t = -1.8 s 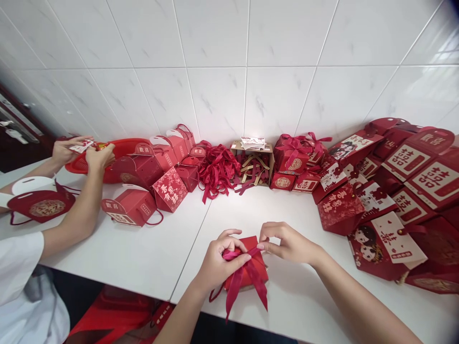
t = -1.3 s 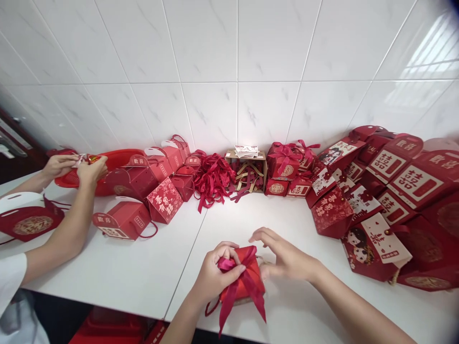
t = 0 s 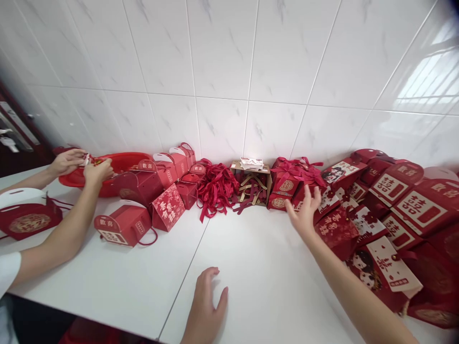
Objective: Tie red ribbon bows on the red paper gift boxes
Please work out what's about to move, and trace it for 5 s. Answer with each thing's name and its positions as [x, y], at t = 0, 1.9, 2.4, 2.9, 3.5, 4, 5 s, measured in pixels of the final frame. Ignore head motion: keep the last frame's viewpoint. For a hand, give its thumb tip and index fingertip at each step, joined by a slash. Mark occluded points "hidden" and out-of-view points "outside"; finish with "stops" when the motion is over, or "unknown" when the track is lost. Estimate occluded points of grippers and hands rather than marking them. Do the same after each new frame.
long red ribbon: hidden [241, 265] [242, 256] [261, 244] [298, 226] stops
left hand: [222, 288]/[219, 273] [242, 324]/[247, 303] [246, 320]/[248, 321] unknown
right hand: [285, 201]/[303, 185] [250, 264]/[245, 265] [233, 215]/[233, 217] [271, 194]/[271, 189] [265, 220]/[267, 221] [256, 207]/[253, 203] [255, 205]/[256, 200]

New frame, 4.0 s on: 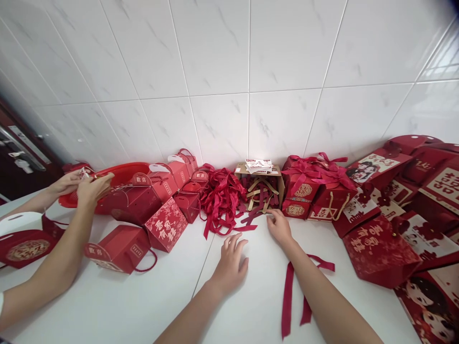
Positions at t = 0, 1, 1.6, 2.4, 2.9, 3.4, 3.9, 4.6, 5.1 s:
short red handle strap: hidden hidden [268, 210] [260, 232] [253, 242] [278, 305] [277, 306] [282, 322] [288, 330]
left hand: [243, 259]/[249, 244] [241, 259]/[248, 246] [244, 257]/[249, 244] [245, 245]/[257, 246] [245, 252]/[243, 249] [272, 304]/[275, 308] [273, 302]/[279, 301] [273, 295]/[274, 301] [163, 219]/[136, 212]
right hand: [268, 216]/[265, 211] [267, 215]/[267, 208] [276, 203]/[275, 199] [271, 208]/[277, 224] [267, 233]/[273, 226] [280, 307]/[278, 309] [277, 302]/[278, 302] [281, 311]/[283, 313] [278, 294]/[277, 289]

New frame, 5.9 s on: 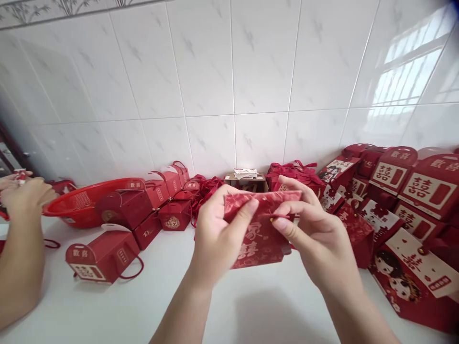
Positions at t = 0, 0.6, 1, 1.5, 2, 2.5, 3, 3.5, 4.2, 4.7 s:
short red handle strap: [281, 219] [282, 214] [266, 206] [269, 202] [266, 213] [230, 218] [228, 231] [247, 235] [266, 258] [265, 259]
red floral gift box with gold characters: [260, 229] [276, 234] [268, 221] [273, 221] [284, 222] [274, 231] [258, 233] [272, 222] [272, 217] [266, 205]
left hand: [255, 200]/[252, 203] [275, 226]/[275, 215] [280, 223]/[257, 201] [269, 212]/[256, 190] [256, 218]/[252, 210] [236, 221]/[234, 227] [229, 202]/[228, 190] [258, 228]/[271, 221] [264, 239]/[276, 239] [263, 235]/[277, 238]
right hand: [275, 216]/[275, 218] [287, 214]/[297, 200] [274, 203]/[289, 212] [276, 203]/[284, 205] [287, 196]/[301, 198] [277, 212]/[292, 212] [256, 248]/[265, 250] [267, 241]/[277, 241] [285, 237]/[296, 237] [283, 233]/[281, 232]

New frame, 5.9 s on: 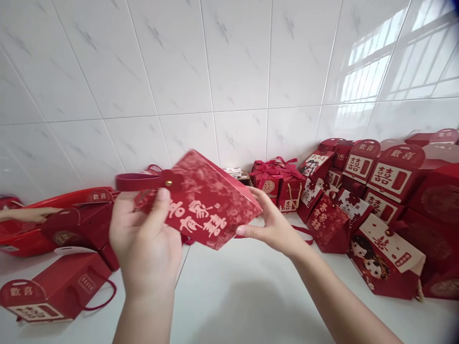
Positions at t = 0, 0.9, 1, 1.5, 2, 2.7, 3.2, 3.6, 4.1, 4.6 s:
short red handle strap: [140, 181] [181, 192] [181, 192] hidden hidden hidden hidden hidden hidden hidden
red floral gift box with gold characters: [204, 203] [244, 203] [242, 203] [335, 141] [319, 191] stops
red floral gift box with gold characters: [328, 225] [328, 225] [328, 225] [328, 225] [328, 225] [328, 225] [328, 225] [326, 221] [323, 214] [325, 219]
left hand: [174, 189]/[164, 184] [182, 188]/[180, 212] [185, 188]/[187, 209] [170, 179]/[182, 183] [163, 180]/[181, 183] [175, 183]/[189, 189] [162, 185]/[182, 191] [165, 186]/[181, 193] [174, 188]/[186, 194] [172, 189]/[184, 193]
right hand: [234, 235]/[243, 188] [274, 193]/[268, 175] [271, 194]/[265, 177] [337, 141]/[364, 135] [322, 163]/[330, 162] [325, 191]/[336, 201] [319, 198]/[334, 201] [318, 252]/[325, 259] [324, 247]/[328, 248] [340, 188]/[343, 195]

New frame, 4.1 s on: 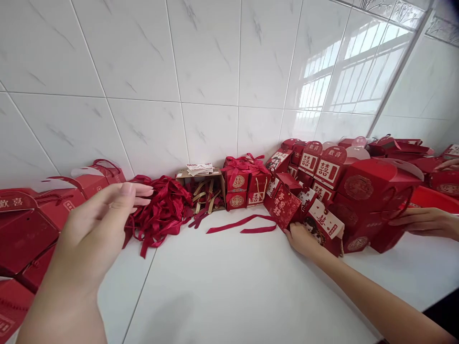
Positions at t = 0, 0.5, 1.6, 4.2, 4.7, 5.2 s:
left hand: [134, 186]/[149, 193] [132, 188]/[147, 192] [143, 189]/[151, 192] unknown
right hand: [284, 232]/[287, 232] [295, 182]/[298, 188] [280, 179]/[284, 177] [239, 252]/[237, 253] [239, 248]/[237, 252] [238, 248]/[237, 254]

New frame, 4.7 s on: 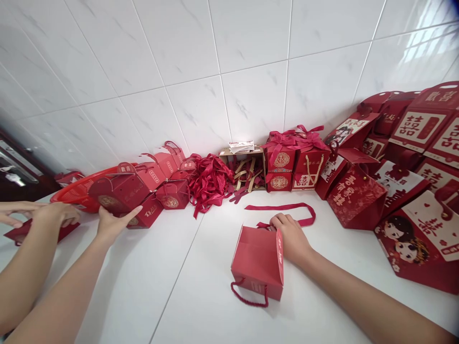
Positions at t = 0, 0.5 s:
dark red gift box with gold emblem: [119, 204] [119, 214]

